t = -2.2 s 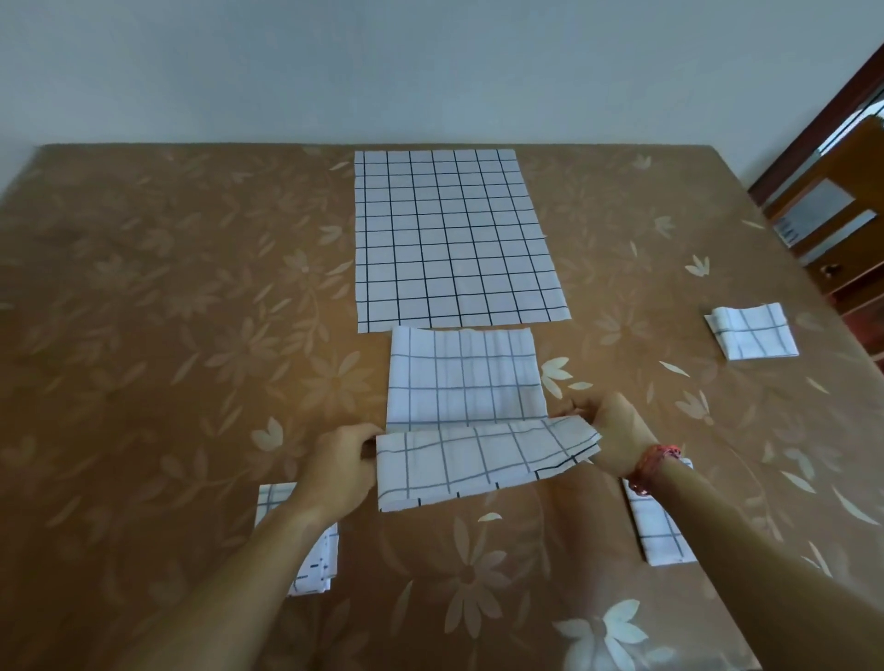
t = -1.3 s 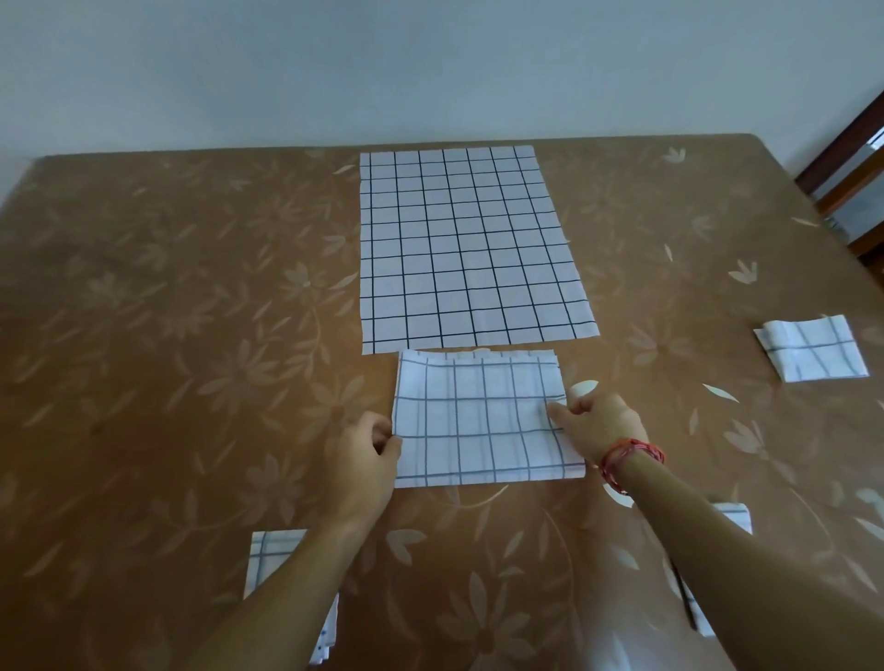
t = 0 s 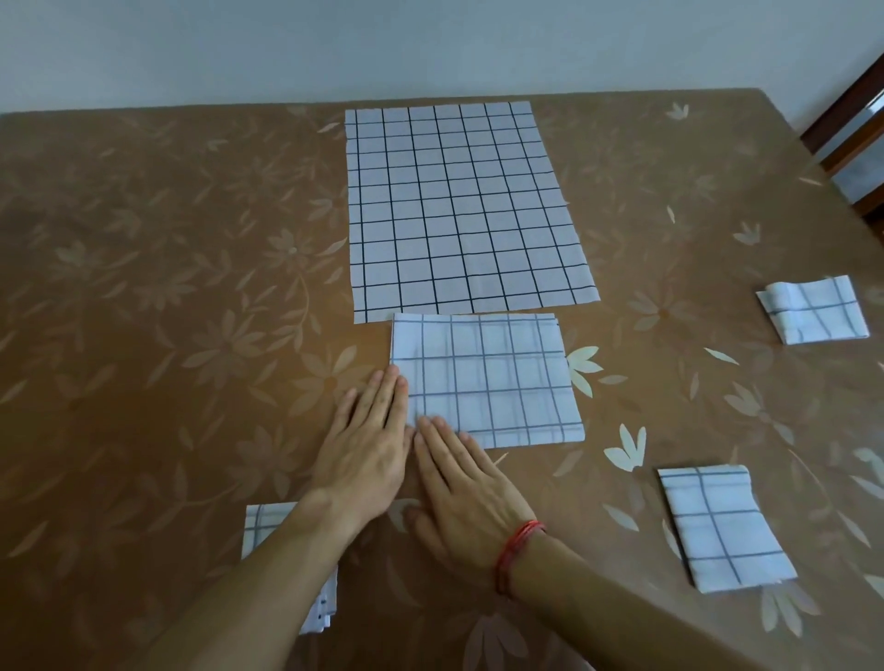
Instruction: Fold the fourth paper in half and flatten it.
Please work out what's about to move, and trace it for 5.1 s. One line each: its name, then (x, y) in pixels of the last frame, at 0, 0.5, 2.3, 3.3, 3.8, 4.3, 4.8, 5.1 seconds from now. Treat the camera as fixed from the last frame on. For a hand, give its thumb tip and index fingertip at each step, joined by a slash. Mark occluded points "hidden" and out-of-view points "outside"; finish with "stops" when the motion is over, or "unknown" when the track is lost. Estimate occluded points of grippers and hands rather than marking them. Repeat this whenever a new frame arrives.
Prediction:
white grid-patterned paper: (481, 380) (481, 380) (484, 377) (487, 374) (500, 423) (497, 421) (495, 402) (499, 394)
left hand: (407, 422)/(398, 376) (409, 419)/(399, 369) (458, 423)/(458, 401) (490, 470)/(474, 409) (443, 474)/(469, 423) (410, 509)/(437, 433) (430, 429)/(432, 422) (426, 411)/(417, 385)
right hand: (411, 490)/(426, 440) (541, 488)/(572, 420) (575, 362)/(580, 370) (557, 397)/(552, 400) (583, 458)/(570, 414) (558, 462)/(556, 442) (563, 440)/(554, 431) (543, 394)/(558, 410)

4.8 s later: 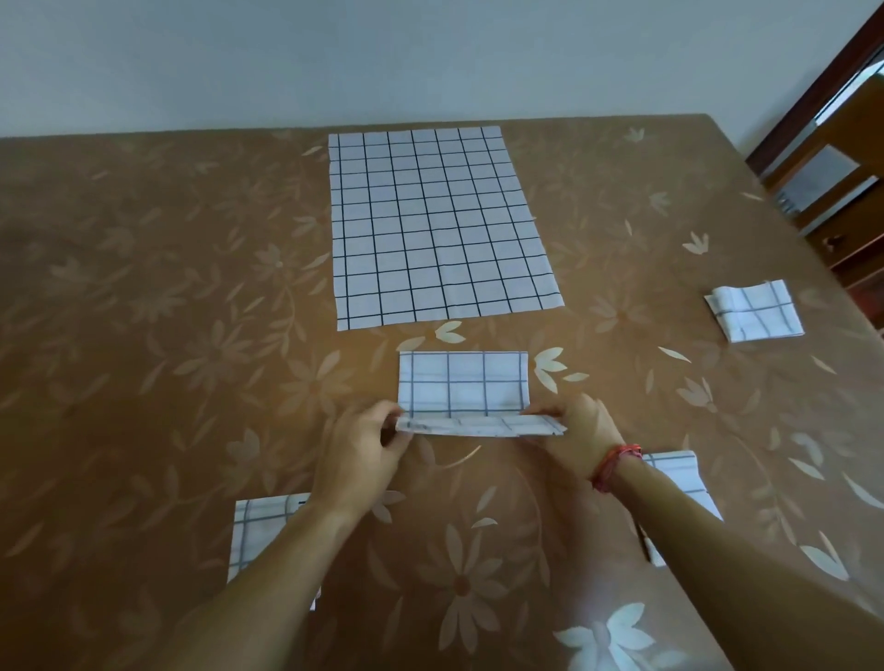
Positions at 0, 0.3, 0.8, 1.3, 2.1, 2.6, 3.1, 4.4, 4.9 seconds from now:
white grid-patterned paper: (467, 398) (470, 390) (463, 390) (467, 390) (471, 385) (471, 385) (471, 385) (460, 380) (462, 385)
left hand: (408, 425)/(409, 419) (404, 408)/(396, 386) (397, 418)/(400, 384) (408, 398)/(407, 359) (413, 396)/(410, 351) (414, 397)/(410, 350) (413, 393)/(408, 346) (415, 395)/(410, 348) (422, 382)/(417, 344)
right hand: (531, 432)/(523, 425) (511, 391)/(525, 405) (504, 382)/(526, 364) (504, 382)/(528, 365) (399, 482)/(430, 417) (482, 468)/(509, 405) (434, 399)/(434, 355) unknown

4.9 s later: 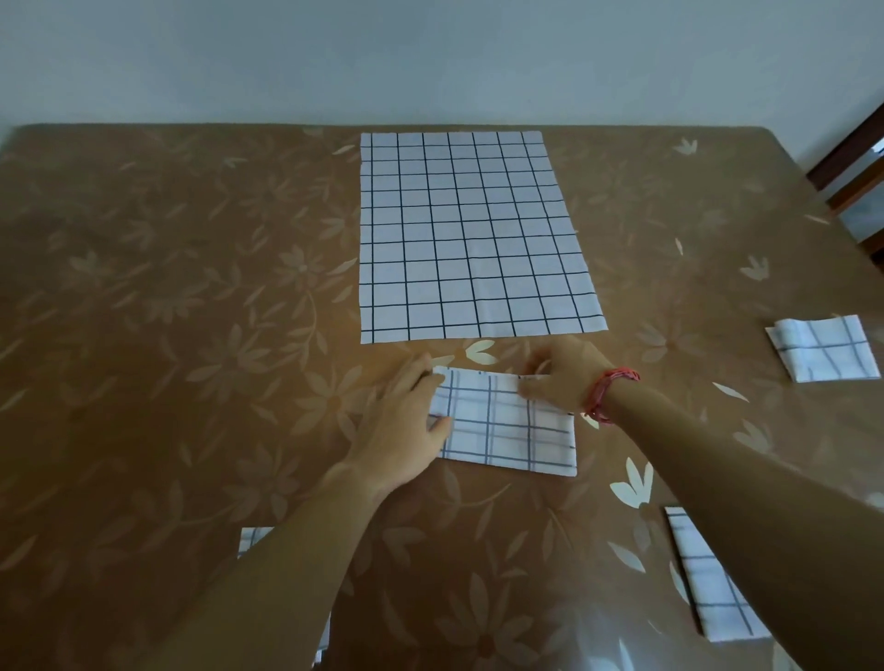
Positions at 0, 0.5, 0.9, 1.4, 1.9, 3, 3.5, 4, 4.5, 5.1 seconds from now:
white grid-patterned paper: (500, 421) (509, 444) (510, 503) (509, 500) (504, 476) (512, 469) (512, 469) (512, 469) (517, 467) outside
left hand: (451, 408)/(446, 365) (475, 501)/(477, 443) (462, 513)/(459, 505) (457, 491)/(454, 464) (446, 473)/(445, 440) (454, 479)/(449, 439) (446, 476)/(445, 435) (443, 479)/(446, 436) (445, 450)/(465, 413) (457, 465)/(452, 419)
right hand: (524, 387)/(521, 385) (533, 459)/(540, 426) (555, 510)/(524, 487) (532, 497)/(549, 508) (521, 446)/(537, 448) (467, 464)/(457, 415) (487, 468)/(498, 409) (524, 466)/(528, 407) (516, 462)/(509, 392) (502, 446)/(483, 442)

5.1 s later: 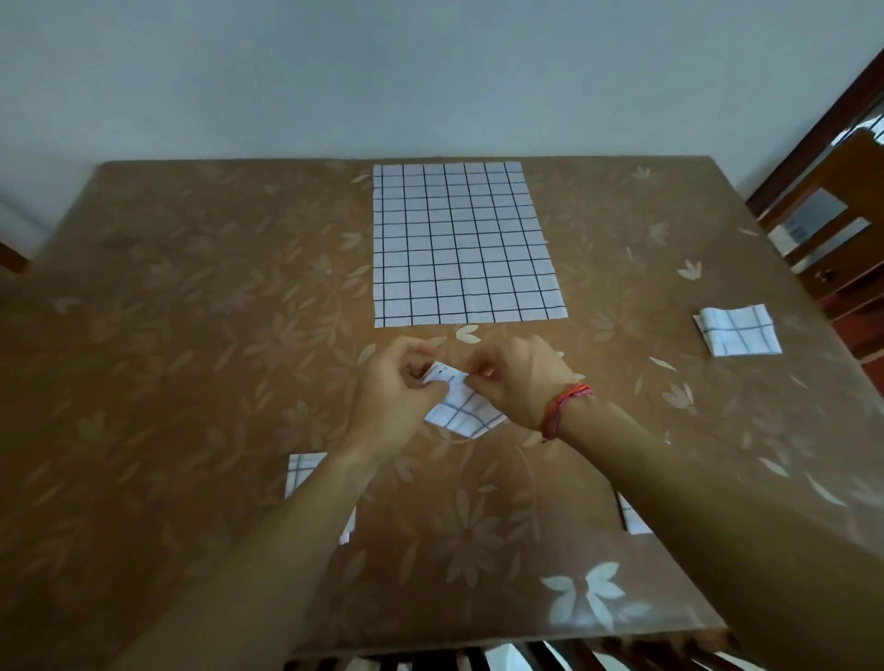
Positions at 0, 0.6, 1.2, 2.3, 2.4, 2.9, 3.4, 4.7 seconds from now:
white grid-patterned paper: (464, 403) (116, 651) outside outside outside outside outside outside
left hand: (442, 385)/(438, 352) (207, 502)/(199, 492) outside outside outside outside outside outside
right hand: (472, 375)/(461, 374) (300, 477)/(308, 501) (30, 589)/(51, 577) (24, 516)/(33, 511) (20, 518)/(30, 512) (23, 514)/(24, 513) outside outside/(4, 472)

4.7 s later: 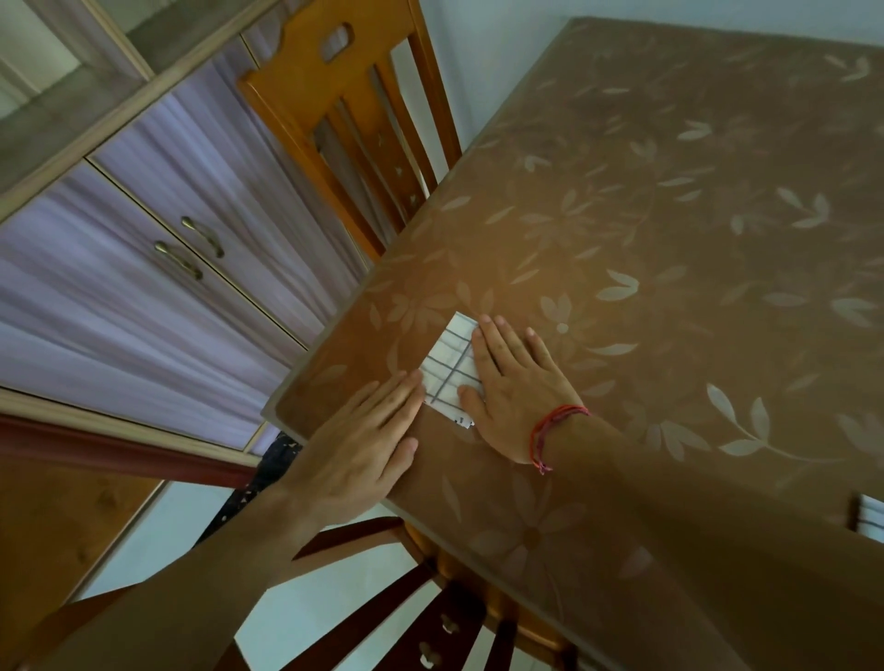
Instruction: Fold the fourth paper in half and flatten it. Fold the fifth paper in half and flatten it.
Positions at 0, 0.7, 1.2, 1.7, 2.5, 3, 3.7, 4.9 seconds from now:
left hand: (416, 430)/(423, 382) (445, 350)/(459, 339) (429, 333)/(443, 330) (426, 335)/(449, 332) (425, 337)/(447, 336) (429, 323)/(443, 324) outside outside
right hand: (465, 380)/(479, 322) (506, 376)/(493, 340) (517, 361)/(494, 360) (512, 356)/(485, 353) (501, 364)/(479, 362) (556, 385)/(542, 390) outside outside

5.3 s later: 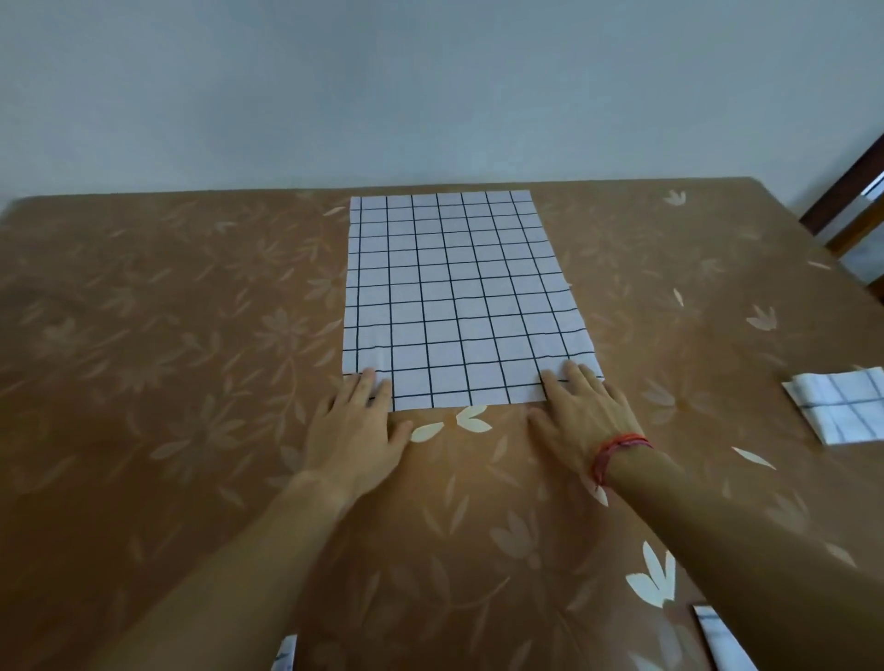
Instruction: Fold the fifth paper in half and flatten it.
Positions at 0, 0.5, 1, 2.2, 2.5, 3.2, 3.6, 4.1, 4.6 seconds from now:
white grid-patterned paper: (459, 293) (447, 318) (440, 350) (489, 497) (490, 501) (484, 503) (487, 500) (485, 507) (484, 512)
left hand: (409, 410)/(389, 367) (349, 439)/(362, 430) (301, 462)/(313, 444) (342, 432)/(349, 423) (363, 465)/(352, 414) outside/(468, 613) outside/(465, 619) outside/(453, 616) outside/(421, 639)
right hand: (534, 402)/(542, 375) (526, 441)/(549, 391) (611, 450)/(607, 444) (625, 458)/(630, 419) (606, 454)/(621, 408) (509, 586)/(516, 516) (506, 565)/(517, 501) outside/(472, 605) outside/(493, 669)

